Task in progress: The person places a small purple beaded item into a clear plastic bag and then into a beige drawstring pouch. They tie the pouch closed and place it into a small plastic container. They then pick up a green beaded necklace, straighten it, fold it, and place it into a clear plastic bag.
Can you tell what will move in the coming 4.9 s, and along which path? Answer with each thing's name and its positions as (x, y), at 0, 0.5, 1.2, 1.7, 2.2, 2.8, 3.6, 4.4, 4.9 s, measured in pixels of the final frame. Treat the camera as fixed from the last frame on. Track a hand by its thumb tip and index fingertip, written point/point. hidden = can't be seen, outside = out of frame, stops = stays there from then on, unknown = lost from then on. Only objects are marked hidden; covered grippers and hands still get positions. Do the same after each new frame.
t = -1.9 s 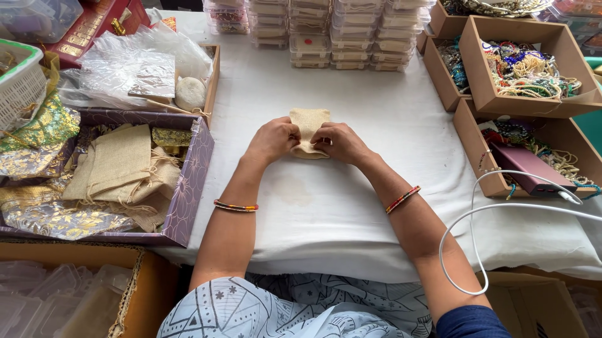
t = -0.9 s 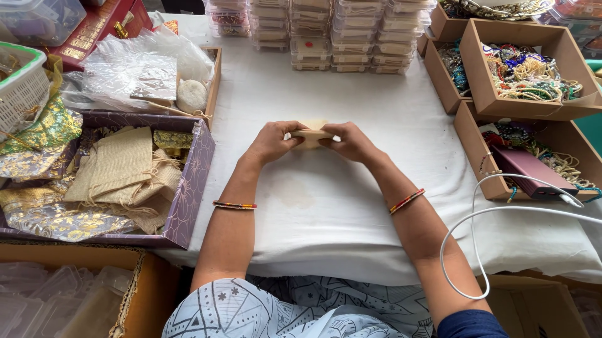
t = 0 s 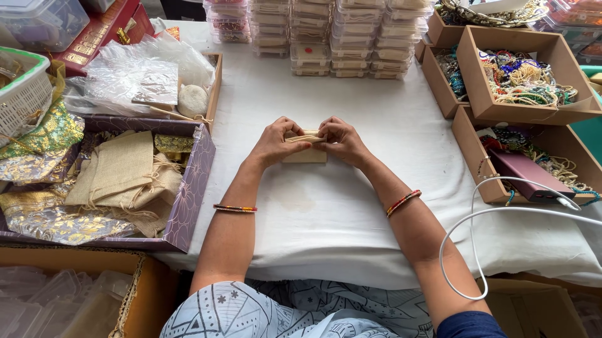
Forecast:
beige drawstring pouch: (306, 147) (312, 149) (309, 153) (306, 132) (305, 133) (304, 133) (301, 132) (314, 145) (309, 137)
left hand: (312, 146)/(303, 137) (317, 143)/(305, 140) (308, 140)/(301, 129) (300, 131)/(303, 126) (304, 134)/(305, 129) (302, 132)/(305, 126) (300, 126)/(303, 122) (316, 135)/(313, 126) (297, 131)/(307, 124)
right hand: (314, 145)/(319, 139) (318, 134)/(327, 131) (313, 134)/(312, 128) (303, 145)/(305, 136) (309, 143)/(315, 139) (312, 142)/(311, 136) (308, 137)/(306, 128) (324, 118)/(321, 129) (307, 141)/(307, 121)

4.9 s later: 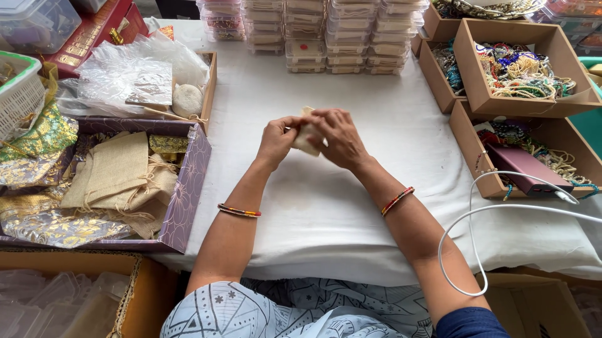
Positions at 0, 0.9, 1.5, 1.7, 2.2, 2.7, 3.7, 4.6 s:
beige drawstring pouch: (308, 133) (313, 127) (316, 141) (315, 145) (316, 139) (313, 137) (315, 115) (308, 127)
left hand: (296, 128)/(306, 121) (314, 129)/(306, 129) (315, 131)/(318, 122) (313, 131)/(322, 123) (313, 130)/(311, 103) (312, 129)/(305, 113) (303, 115)/(312, 105) (171, 127)/(162, 129)
right hand: (306, 138)/(306, 118) (313, 124)/(320, 125) (328, 112)/(321, 126) (325, 117)/(321, 129) (322, 117)/(316, 125) (319, 123)/(318, 127) (315, 131)/(314, 118) (324, 123)/(320, 122)

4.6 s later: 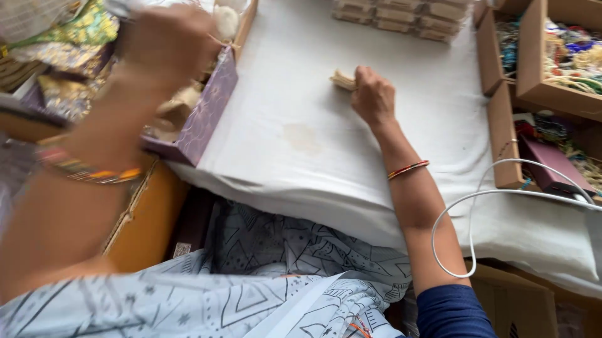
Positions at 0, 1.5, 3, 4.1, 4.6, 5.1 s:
beige drawstring pouch: (346, 82) (341, 84) (353, 76) (365, 48) (339, 71) (335, 90)
small clear plastic container: hidden hidden (303, 126) (338, 87) (338, 81) (340, 87)
right hand: (364, 82)/(360, 80) (357, 87)/(351, 81) (362, 87)/(363, 80) (356, 72)/(361, 63) (353, 79)/(355, 63) (350, 80)/(347, 78)

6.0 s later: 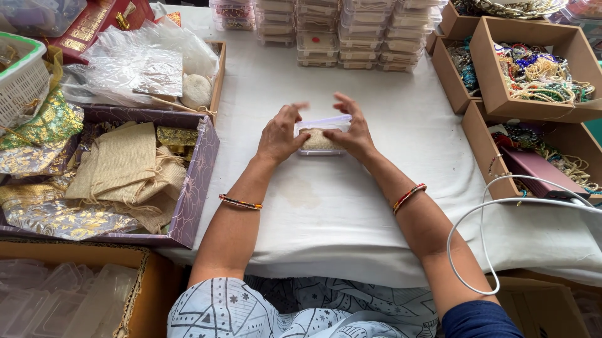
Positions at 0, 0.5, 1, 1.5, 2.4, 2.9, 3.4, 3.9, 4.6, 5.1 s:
beige drawstring pouch: (320, 140) (317, 144) (318, 127) (315, 123) hidden hidden hidden hidden hidden hidden
small clear plastic container: (322, 137) (317, 144) (319, 125) (317, 122) (317, 114) (311, 35) (307, 30) stops
cream beaded necklace: hidden hidden hidden hidden hidden hidden hidden hidden (513, 90) (531, 71)
left hand: (309, 138)/(300, 101) (305, 173)/(310, 132) (308, 138)/(304, 116) (307, 134)/(307, 110) (314, 128)/(289, 87) (314, 145)/(306, 127) (312, 144)/(304, 129) (298, 145)/(293, 128) (295, 146)/(289, 133) (296, 147)/(291, 134)
right hand: (322, 137)/(335, 97) (331, 167)/(316, 136) (333, 127)/(329, 118) (326, 134)/(328, 107) (329, 124)/(326, 106) (326, 40)/(322, 32) (327, 44)/(320, 31) (512, 17)/(515, 19) (512, 92)/(523, 77) (569, 29)/(563, 28)

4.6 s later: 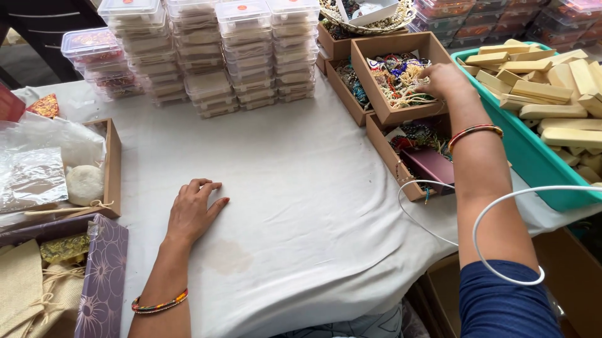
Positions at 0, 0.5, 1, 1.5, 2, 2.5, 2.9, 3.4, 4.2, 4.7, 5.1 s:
green beaded necklace: hidden (434, 82) (315, 88) (242, 184) (226, 182) (216, 172) (226, 176) (237, 174) (222, 194) (218, 183) (219, 187)
cream beaded necklace: (414, 90) (422, 72) (303, 65) (257, 183) (258, 183) (249, 185) (252, 186) (294, 155) hidden hidden hidden
left hand: (227, 199)/(218, 187) (229, 200)/(221, 187) (227, 193)/(215, 175) (237, 194)/(225, 182) (187, 157)/(192, 161) (186, 172)/(163, 143) (211, 187)/(211, 172) (189, 181)/(200, 173) (217, 166)/(223, 166) (166, 162)/(167, 157) (207, 195)/(195, 185)
right hand: (414, 92)/(419, 78) (439, 33)/(435, 33) (337, 8)/(329, 5) (253, 160)/(252, 146) (276, 136)/(272, 133) (258, 190)/(262, 183) (284, 183)/(273, 180) (308, 143)/(314, 138) (235, 199)/(229, 182) (277, 143)/(278, 146) (240, 201)/(235, 188)

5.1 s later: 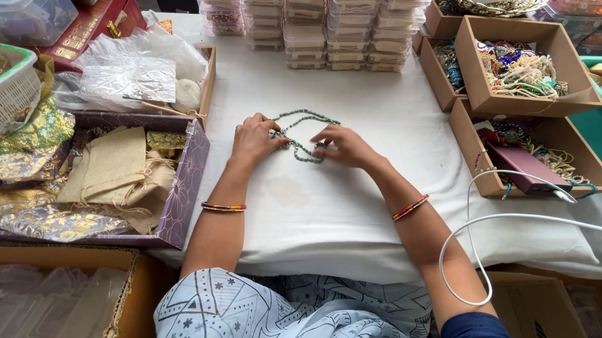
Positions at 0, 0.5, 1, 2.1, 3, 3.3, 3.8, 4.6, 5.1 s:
green beaded necklace: (301, 134) (311, 125) (300, 122) (314, 121) (319, 121) (327, 132) (312, 138) (346, 135) (331, 121)
left hand: (285, 141)/(277, 130) (289, 109)/(284, 113) (256, 92)/(265, 99) (268, 125)/(269, 123) (278, 114)/(283, 112) (287, 127)/(284, 128) (294, 121)/(296, 115) (311, 138)/(312, 133) (293, 122)/(290, 122)
right hand: (315, 152)/(313, 140) (334, 141)/(335, 132) (326, 129)/(325, 130) (345, 130)/(355, 108) (356, 120)/(355, 124) (371, 114)/(384, 105) (311, 159)/(308, 136) (316, 154)/(313, 115) (367, 110)/(365, 115)

